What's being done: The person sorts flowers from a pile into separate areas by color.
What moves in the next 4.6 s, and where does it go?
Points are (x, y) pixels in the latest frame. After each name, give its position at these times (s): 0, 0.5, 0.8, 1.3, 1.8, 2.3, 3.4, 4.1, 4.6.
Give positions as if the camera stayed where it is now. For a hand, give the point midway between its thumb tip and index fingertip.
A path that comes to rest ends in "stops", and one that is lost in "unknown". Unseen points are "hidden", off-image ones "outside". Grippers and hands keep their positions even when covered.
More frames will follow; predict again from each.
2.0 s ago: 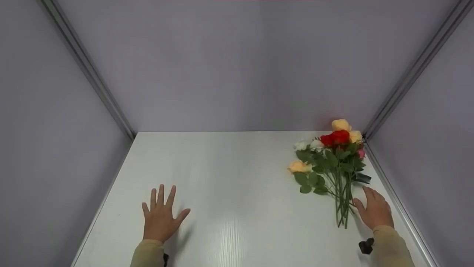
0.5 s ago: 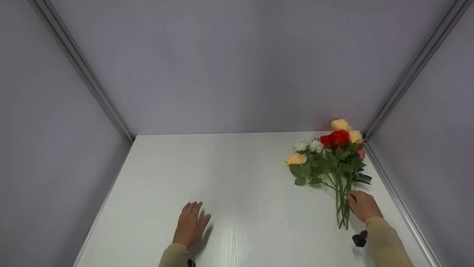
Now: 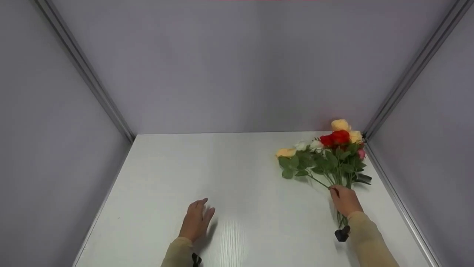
yellow rose with leaves: (300, 168) (270, 162) (250, 162) (232, 167) (228, 172) (222, 173) (182, 181) (154, 180) (140, 183)
left hand: (209, 204) (228, 194) (241, 191) (251, 182) (252, 182) (243, 182) (182, 195) (138, 201) (122, 211)
right hand: (329, 190) (299, 186) (282, 185) (267, 189) (262, 193) (260, 196) (304, 203) (331, 200) (338, 199)

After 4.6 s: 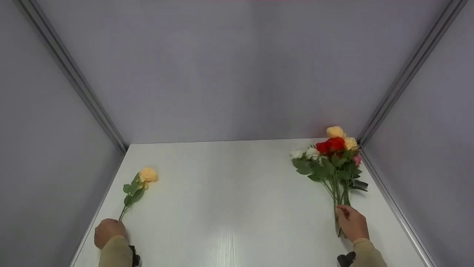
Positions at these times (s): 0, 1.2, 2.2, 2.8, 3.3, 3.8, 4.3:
white rose with leaves: (312, 170) (312, 170) (312, 170) (312, 170) (312, 172) (310, 169) (300, 167)
left hand: (115, 225) (116, 224) (117, 222) (117, 222) (116, 220) (159, 194) (220, 191)
right hand: (336, 207) (345, 209) (345, 212) (345, 212) (348, 211) (333, 205) (310, 199)

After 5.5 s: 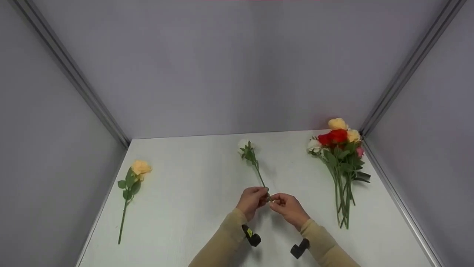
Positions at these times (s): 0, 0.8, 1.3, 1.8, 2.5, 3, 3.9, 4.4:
white rose with leaves: (256, 165) (249, 167) (245, 164) (226, 162) (188, 172) (180, 174) stops
left hand: (267, 190) (260, 183) (257, 182) (236, 182) (190, 190) (174, 196) (170, 198) (171, 198)
right hand: (268, 203) (266, 206) (269, 205) (300, 199) (335, 195) (336, 197) (334, 196) (340, 198)

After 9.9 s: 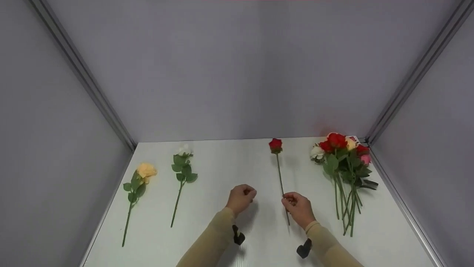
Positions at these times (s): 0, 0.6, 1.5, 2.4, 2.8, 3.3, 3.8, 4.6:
small red rose with leafless stem: (280, 178) (263, 183) (245, 178) (225, 183) stops
left hand: (254, 193) (266, 195) (246, 190) (223, 192) (224, 194) (222, 196) stops
right hand: (281, 199) (267, 205) (282, 210) (334, 208) (333, 210) stops

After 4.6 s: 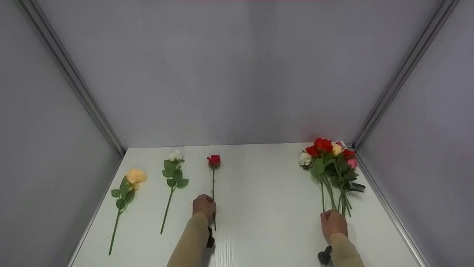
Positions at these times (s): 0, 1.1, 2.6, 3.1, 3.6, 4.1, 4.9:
large red rose with leaves: (321, 171) (323, 170) (306, 157) (272, 161) (250, 173) (250, 172) (232, 170)
left hand: (211, 202) (212, 202) (244, 195) (259, 193) (258, 186) (257, 188) (237, 187)
right hand: (322, 216) (323, 215) (308, 203) (288, 208) (279, 212) (277, 214) (299, 213)

